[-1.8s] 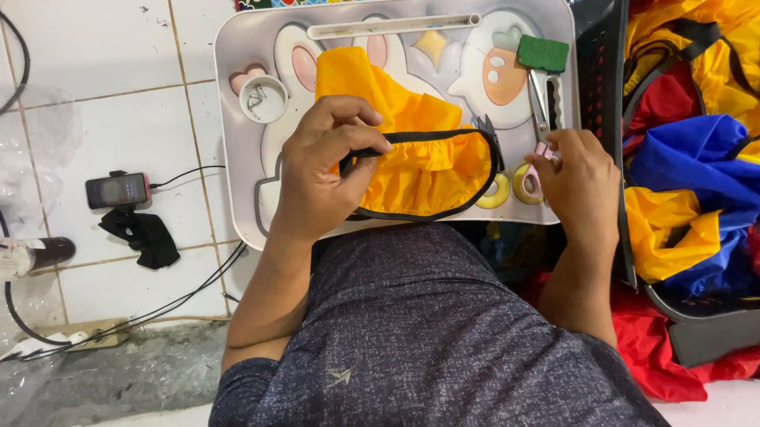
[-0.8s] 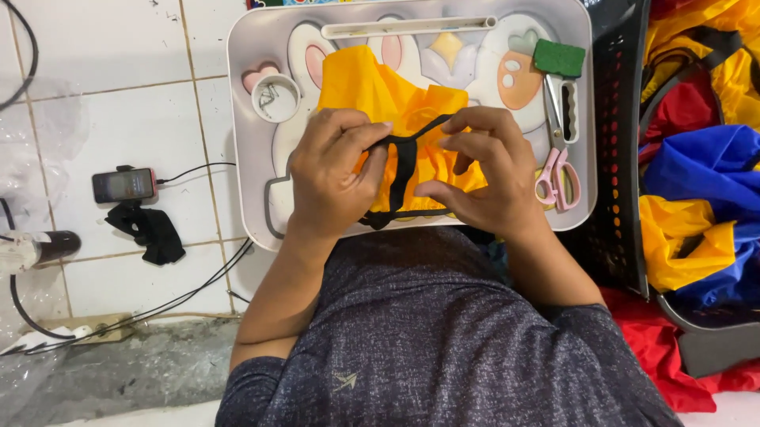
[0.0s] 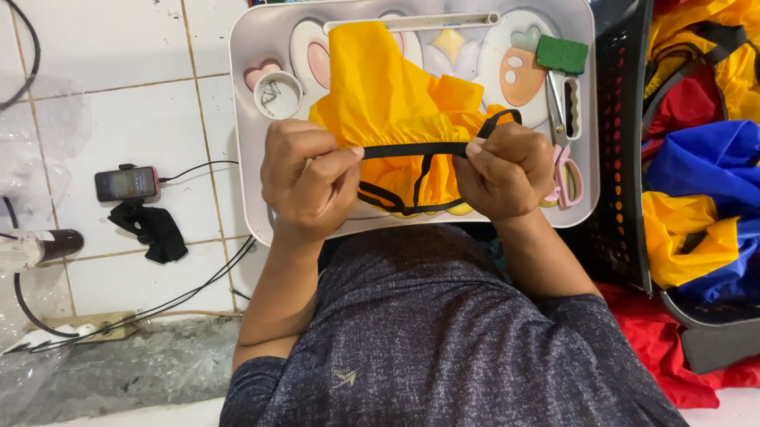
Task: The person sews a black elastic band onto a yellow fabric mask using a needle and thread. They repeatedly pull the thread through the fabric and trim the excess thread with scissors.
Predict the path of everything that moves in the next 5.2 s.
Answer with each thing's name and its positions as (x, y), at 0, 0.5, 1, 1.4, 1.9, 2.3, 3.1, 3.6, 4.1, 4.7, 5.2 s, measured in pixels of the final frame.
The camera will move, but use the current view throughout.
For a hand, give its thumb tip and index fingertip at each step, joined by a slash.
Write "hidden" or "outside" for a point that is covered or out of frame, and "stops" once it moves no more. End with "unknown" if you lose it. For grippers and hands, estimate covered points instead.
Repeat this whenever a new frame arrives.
yellow fabric mask with black elastic trim: (398, 125) (396, 127) (391, 140) (389, 139) (400, 135) (387, 137) (373, 135) (377, 131) (373, 131) (388, 142) (392, 149)
left hand: (350, 133)/(355, 157) (391, 139)/(386, 120) (364, 138)/(372, 162) (388, 143)/(391, 149) (361, 129)/(361, 132) (371, 130)/(371, 145) (372, 140)/(369, 165) (335, 130)/(336, 153) (370, 123)/(371, 149) (368, 124)/(369, 143) (376, 138)/(382, 155)
right hand: (473, 133)/(471, 148) (463, 125)/(454, 126) (453, 126)/(443, 124) (425, 137)/(423, 128) (477, 109)/(478, 107) (436, 118)/(428, 123) (418, 139)/(423, 122) (479, 117)/(474, 127) (433, 119)/(436, 117) (456, 114)/(447, 114) (438, 128)/(419, 133)

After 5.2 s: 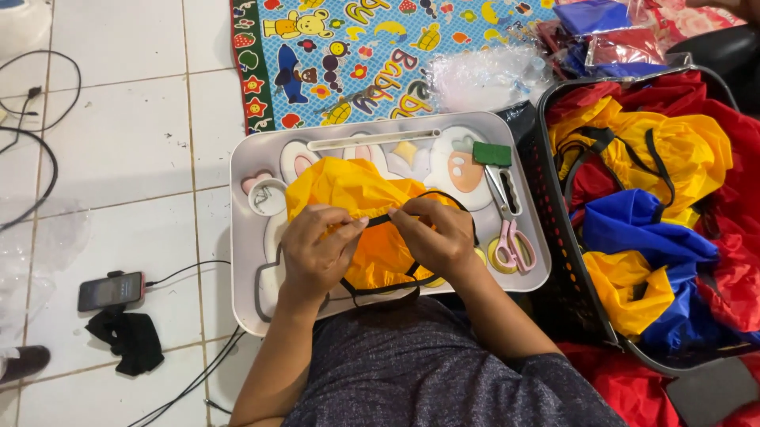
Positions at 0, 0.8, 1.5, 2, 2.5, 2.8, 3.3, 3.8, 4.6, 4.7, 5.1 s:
yellow fabric mask with black elastic trim: (370, 223) (371, 222) (358, 216) (360, 208) (359, 210) (362, 210) (356, 209) (361, 205) (359, 199) (355, 196) (359, 202)
left hand: (359, 215)/(363, 227) (336, 198)/(337, 215) (357, 210)/(355, 202) (316, 193)/(319, 196) (326, 200)/(330, 204) (307, 200)/(302, 203) (285, 204)/(289, 214) (358, 219)/(361, 215) (310, 201)/(298, 213) (321, 206)/(310, 212) (345, 212)/(336, 204)
right hand: (404, 207)/(390, 210) (413, 162)/(402, 166) (381, 200)/(382, 191) (415, 182)/(418, 185) (394, 195)/(392, 194) (421, 181)/(424, 186) (422, 180)/(423, 185) (384, 208)/(387, 199) (426, 193)/(434, 198) (411, 193)/(417, 191) (390, 208)/(389, 200)

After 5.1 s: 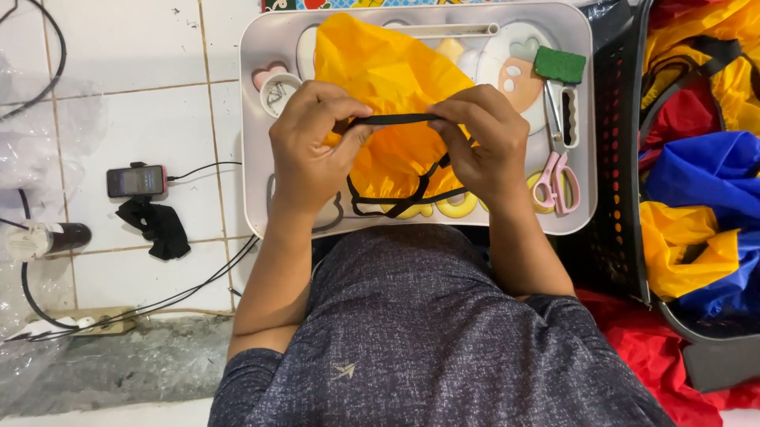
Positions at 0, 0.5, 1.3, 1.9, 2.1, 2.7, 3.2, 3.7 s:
yellow fabric mask with black elastic trim: (394, 109) (374, 112) (392, 114) (393, 111) (393, 108) (390, 118) (393, 119) (407, 118)
left hand: (376, 121)/(365, 110) (295, 94)/(295, 115) (388, 134)/(400, 126) (328, 102)/(331, 121) (334, 101)/(336, 117) (327, 109)/(327, 126) (370, 116)/(376, 126) (387, 139)/(392, 120)
right hand: (432, 120)/(433, 109) (458, 96)/(455, 102) (415, 126)/(429, 124) (503, 104)/(493, 111) (496, 102)/(491, 105) (496, 91)/(490, 97) (439, 114)/(445, 81) (446, 112)/(448, 108)

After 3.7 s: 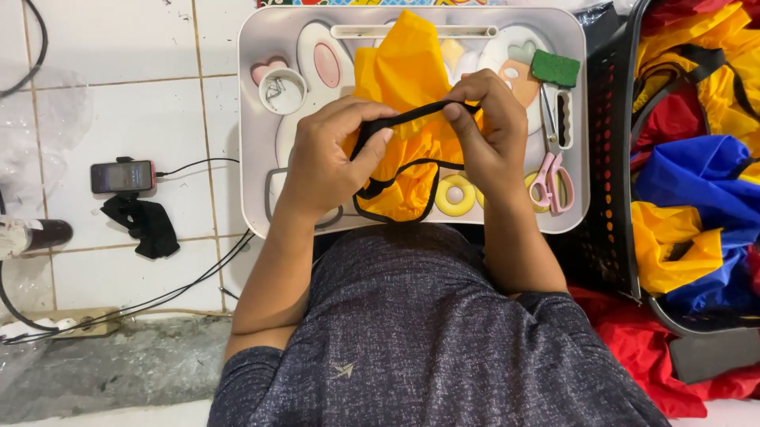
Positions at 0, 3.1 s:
yellow fabric mask with black elastic trim: (406, 116) (424, 119)
right hand: (445, 111)/(447, 106) (432, 114)/(437, 117)

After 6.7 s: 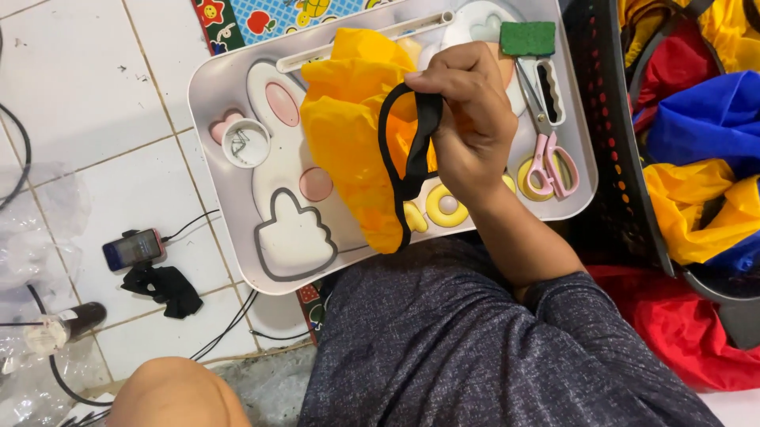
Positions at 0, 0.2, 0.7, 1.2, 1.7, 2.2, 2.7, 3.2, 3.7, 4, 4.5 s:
yellow fabric mask with black elastic trim: (362, 128) (351, 140) (369, 130) (357, 139) (356, 134) (361, 133) (365, 133) (363, 134) (358, 138) (363, 139) (368, 145)
right hand: (427, 105)/(410, 87) (420, 110)/(402, 92) (439, 101)/(426, 85) (418, 122)/(423, 113) (407, 134)/(400, 135) (396, 149)/(397, 132) (417, 143)/(408, 139) (401, 163)/(393, 132) (398, 161)/(392, 132) (399, 146)/(392, 140) (460, 132)/(461, 116)

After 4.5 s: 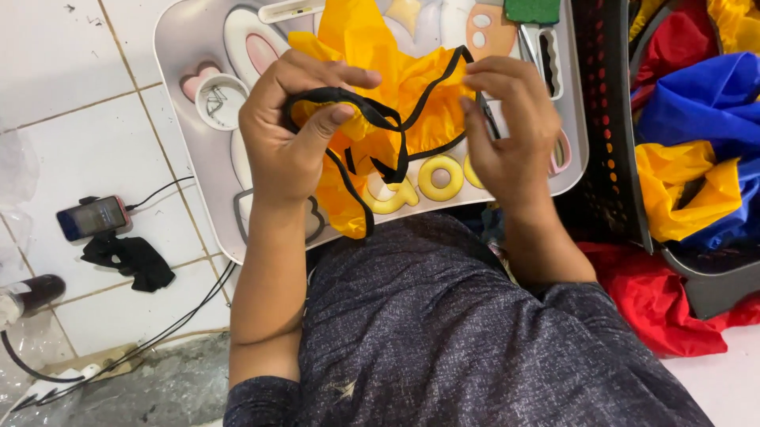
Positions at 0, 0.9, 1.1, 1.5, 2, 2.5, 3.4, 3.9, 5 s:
yellow fabric mask with black elastic trim: (374, 107) (404, 87) (402, 85) (401, 88) (391, 94) (391, 95) (381, 94) (385, 97) (403, 97)
pink-handled scissors: (540, 101) (547, 125) (547, 134) (572, 105) (474, 117) (485, 115) (506, 110) (476, 129) (540, 112)
left hand: (356, 110)/(330, 106) (398, 53)/(366, 21) (400, 45)/(367, 10) (407, 42)/(377, 8) (404, 54)/(377, 24) (401, 62)/(375, 34) (396, 64)/(365, 36) (402, 67)/(362, 35) (397, 75)/(388, 32)
right hand: (464, 102)/(468, 83) (540, 178)/(563, 178) (570, 188)/(556, 173) (536, 199)/(563, 146) (466, 195)/(501, 146) (482, 176)/(516, 154) (487, 190)/(523, 156) (469, 194)/(496, 170) (561, 169)/(580, 155)

